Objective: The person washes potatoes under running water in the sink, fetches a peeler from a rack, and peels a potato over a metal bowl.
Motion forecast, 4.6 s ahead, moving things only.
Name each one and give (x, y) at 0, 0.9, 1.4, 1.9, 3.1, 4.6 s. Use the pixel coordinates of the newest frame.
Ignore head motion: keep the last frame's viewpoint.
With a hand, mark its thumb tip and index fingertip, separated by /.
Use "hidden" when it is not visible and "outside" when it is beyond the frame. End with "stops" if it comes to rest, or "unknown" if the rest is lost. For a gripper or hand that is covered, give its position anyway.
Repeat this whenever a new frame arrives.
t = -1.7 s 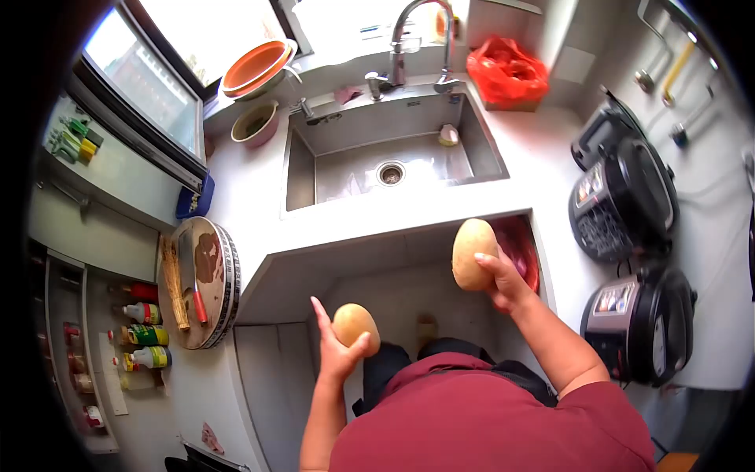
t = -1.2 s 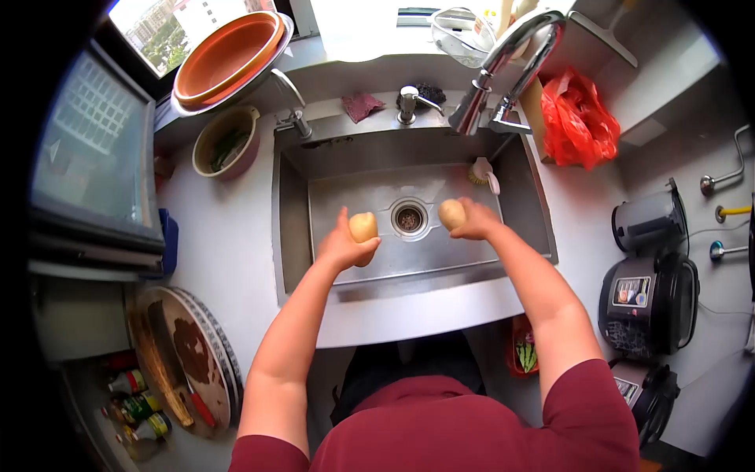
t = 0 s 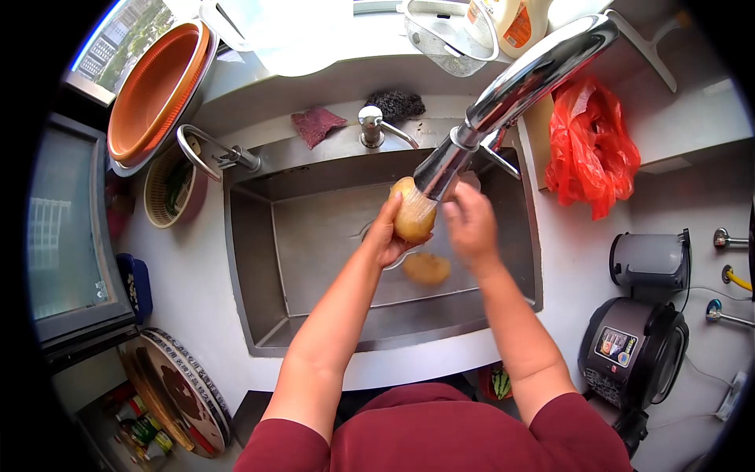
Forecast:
smaller yellow potato: (412, 210) (404, 230) (406, 224) (421, 229) (407, 214) (356, 250)
pink dish brush: (470, 182) (470, 182) (470, 182) (470, 182) (470, 182) (461, 164)
left hand: (397, 194)/(417, 198) (387, 201)/(400, 207) (395, 195)/(407, 200) (414, 219)/(408, 199) (420, 214)/(395, 194) (432, 284)/(432, 263)
right hand: (448, 206)/(451, 187) (427, 208)/(421, 201) (430, 206)/(421, 204) (428, 195)/(415, 196) (430, 202)/(414, 204) (477, 211)/(487, 185)

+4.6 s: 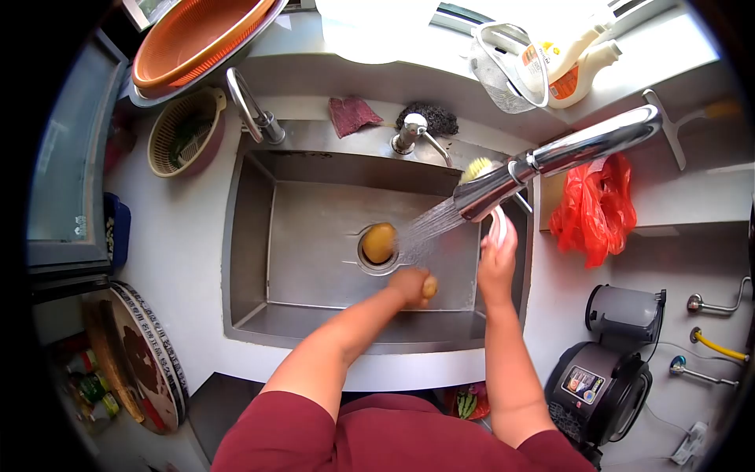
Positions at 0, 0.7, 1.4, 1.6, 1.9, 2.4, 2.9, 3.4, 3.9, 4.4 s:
larger yellow potato: (426, 286) (418, 235) (433, 232) (420, 241) (419, 234) (429, 235) (431, 221) (429, 236) (427, 227) (440, 228)
pink dish brush: (487, 191) (481, 132) stops
left hand: (422, 298)/(425, 278) (406, 208)/(404, 208) (423, 228)/(421, 208) (394, 220)/(400, 221) (397, 210)/(411, 216) (412, 209)/(418, 211) (431, 207)/(408, 200) (404, 189)/(429, 200) (432, 222)/(413, 204) (448, 227)/(435, 204)
right hand: (491, 238)/(504, 216) (429, 219)/(428, 212) (438, 195)/(433, 199) (450, 206)/(440, 209) (431, 221)/(439, 212) (459, 219)/(443, 216) (449, 232)/(451, 224) (451, 213)/(426, 212) (450, 211)/(447, 208) (452, 205)/(444, 198)

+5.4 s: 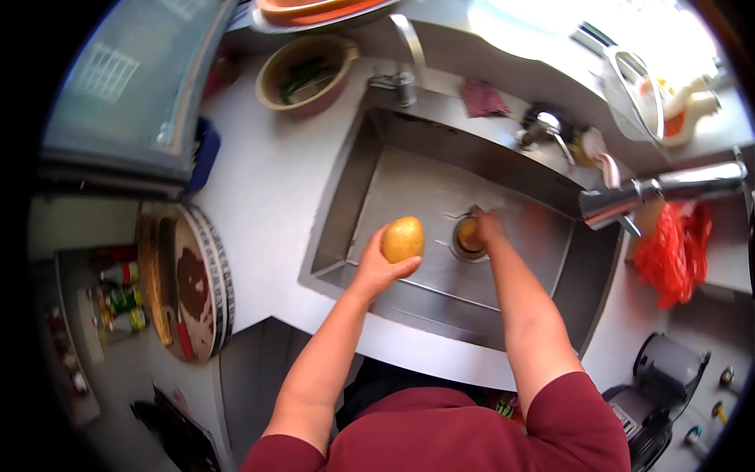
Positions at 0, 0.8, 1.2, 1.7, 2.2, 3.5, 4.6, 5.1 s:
smaller yellow potato: (470, 234) (530, 279) (522, 285) (531, 310) (533, 299) (537, 302) (534, 296) (545, 297)
larger yellow potato: (402, 241) (411, 254) (430, 213) (453, 92) (446, 86) stops
stack of orange colanders and white basin: (321, 6) (321, 6) (321, 6) (321, 6) (321, 6) outside outside (275, 153)
left hand: (419, 258)/(397, 227) (424, 270)/(402, 240) (433, 203)/(413, 192) (455, 74)/(433, 83) (456, 103)/(420, 82) (278, 25)/(263, 36) (271, 51)/(272, 50) (245, 237)/(244, 236)
right hand: (467, 244)/(475, 216) (520, 282)/(544, 265) (516, 287)/(540, 273) (529, 312)/(547, 299) (536, 299)/(544, 288) (558, 302)/(538, 294) (556, 297)/(538, 290) (567, 294)/(550, 283)

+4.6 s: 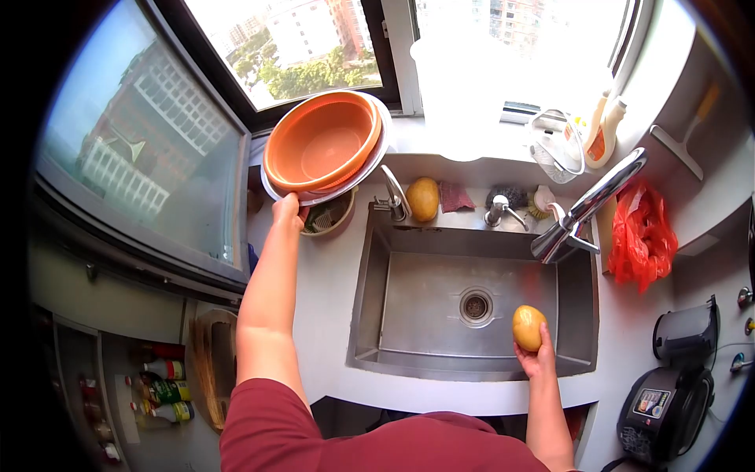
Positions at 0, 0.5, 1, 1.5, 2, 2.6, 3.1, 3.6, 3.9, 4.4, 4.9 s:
smaller yellow potato: (528, 328) (534, 324) (559, 316) (552, 298) (546, 309) (552, 317) (566, 323) (558, 312) (547, 316) (554, 331) (555, 335)
stack of orange colanders and white basin: (324, 144) (323, 265) (450, 312) (486, 299) (476, 304) (477, 302) (479, 307) (376, 315) (296, 235) (308, 138) (322, 129)
stainless steel bowl: hidden (346, 271) (448, 321) (479, 304) stops
left hand: (297, 190)/(297, 189) (305, 328)/(304, 328) (400, 344)/(397, 338) (442, 312)/(439, 304) (423, 300)/(415, 291) (423, 299)/(412, 295) (428, 312)/(431, 310) (315, 355)/(318, 355) (260, 303)/(260, 303) (299, 184)/(303, 180) (320, 167)/(329, 163)
right hand: (545, 322)/(533, 324) (551, 316)/(539, 315) (577, 312)/(554, 313) (568, 296)/(546, 297) (561, 307)/(540, 311) (569, 315)/(546, 319) (583, 321)/(557, 324) (574, 310)/(555, 310) (564, 312)/(544, 313) (572, 329)/(554, 326) (571, 334)/(553, 331)

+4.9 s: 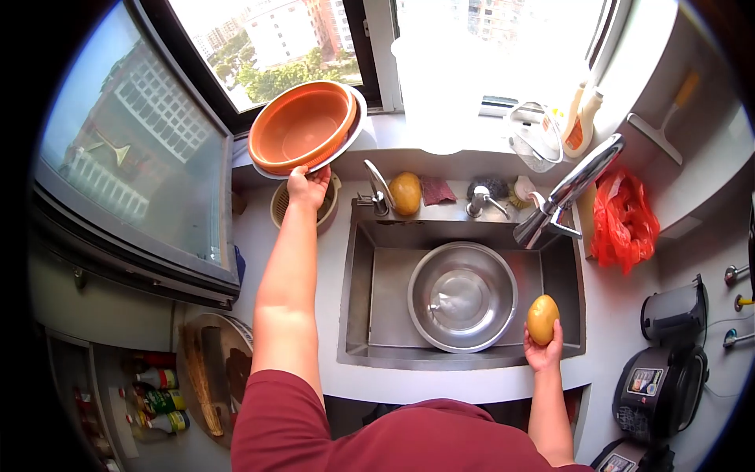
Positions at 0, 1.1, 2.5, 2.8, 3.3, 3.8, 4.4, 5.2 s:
smaller yellow potato: (543, 320) (495, 306) (454, 327) (432, 339) (341, 339) (320, 362) (304, 348) (444, 329)
pale green peeler: hidden hidden hidden hidden (321, 325) (349, 320) (394, 325) (466, 309)
left hand: (304, 164)/(312, 161) (370, 374)/(368, 353) unknown
right hand: (558, 318)/(541, 316) (494, 306)/(505, 290) (463, 325)/(460, 317) (444, 337)/(437, 329) (350, 347)/(353, 327) (340, 339)/(330, 335) (386, 345)/(395, 330) (491, 327)/(480, 310)

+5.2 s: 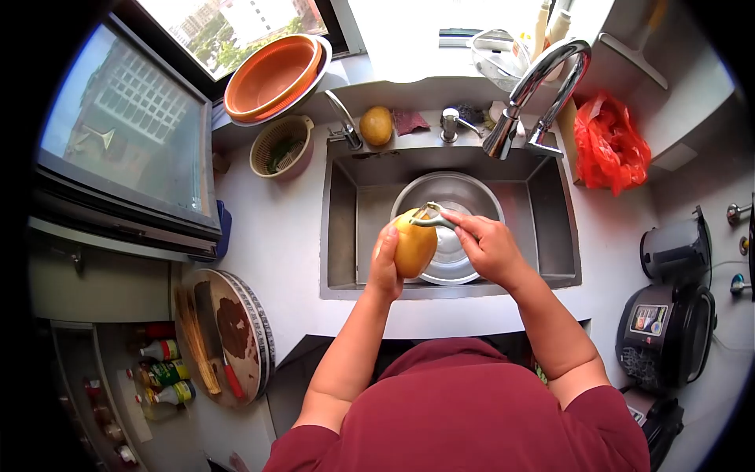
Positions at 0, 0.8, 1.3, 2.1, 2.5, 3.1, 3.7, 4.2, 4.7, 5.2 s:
smaller yellow potato: (413, 243) (439, 229) (433, 217) (425, 225) (420, 219) (419, 217) (411, 220) (412, 215) (412, 228) (415, 220)
pale green peeler: (433, 218) (447, 222) (452, 234) (433, 197) (435, 206) (448, 236) (460, 213) (456, 209) (414, 196) (428, 196)
left hand: (391, 229)/(409, 217) (419, 214)/(436, 217) (409, 209)/(428, 211) (408, 207)/(419, 203) (402, 201)/(413, 200) (395, 210)/(414, 209) (388, 208)/(411, 209) (388, 204)/(408, 202) (396, 209)/(405, 199) (402, 200)/(410, 191)
right hand: (458, 231)/(444, 214) (461, 238)/(458, 224) (468, 247)/(465, 236) (454, 209)/(444, 196) (449, 224)/(445, 208) (462, 253)/(459, 241) (449, 232)/(463, 217) (446, 228)/(460, 206) (434, 203)/(426, 192) (450, 208)/(442, 193)

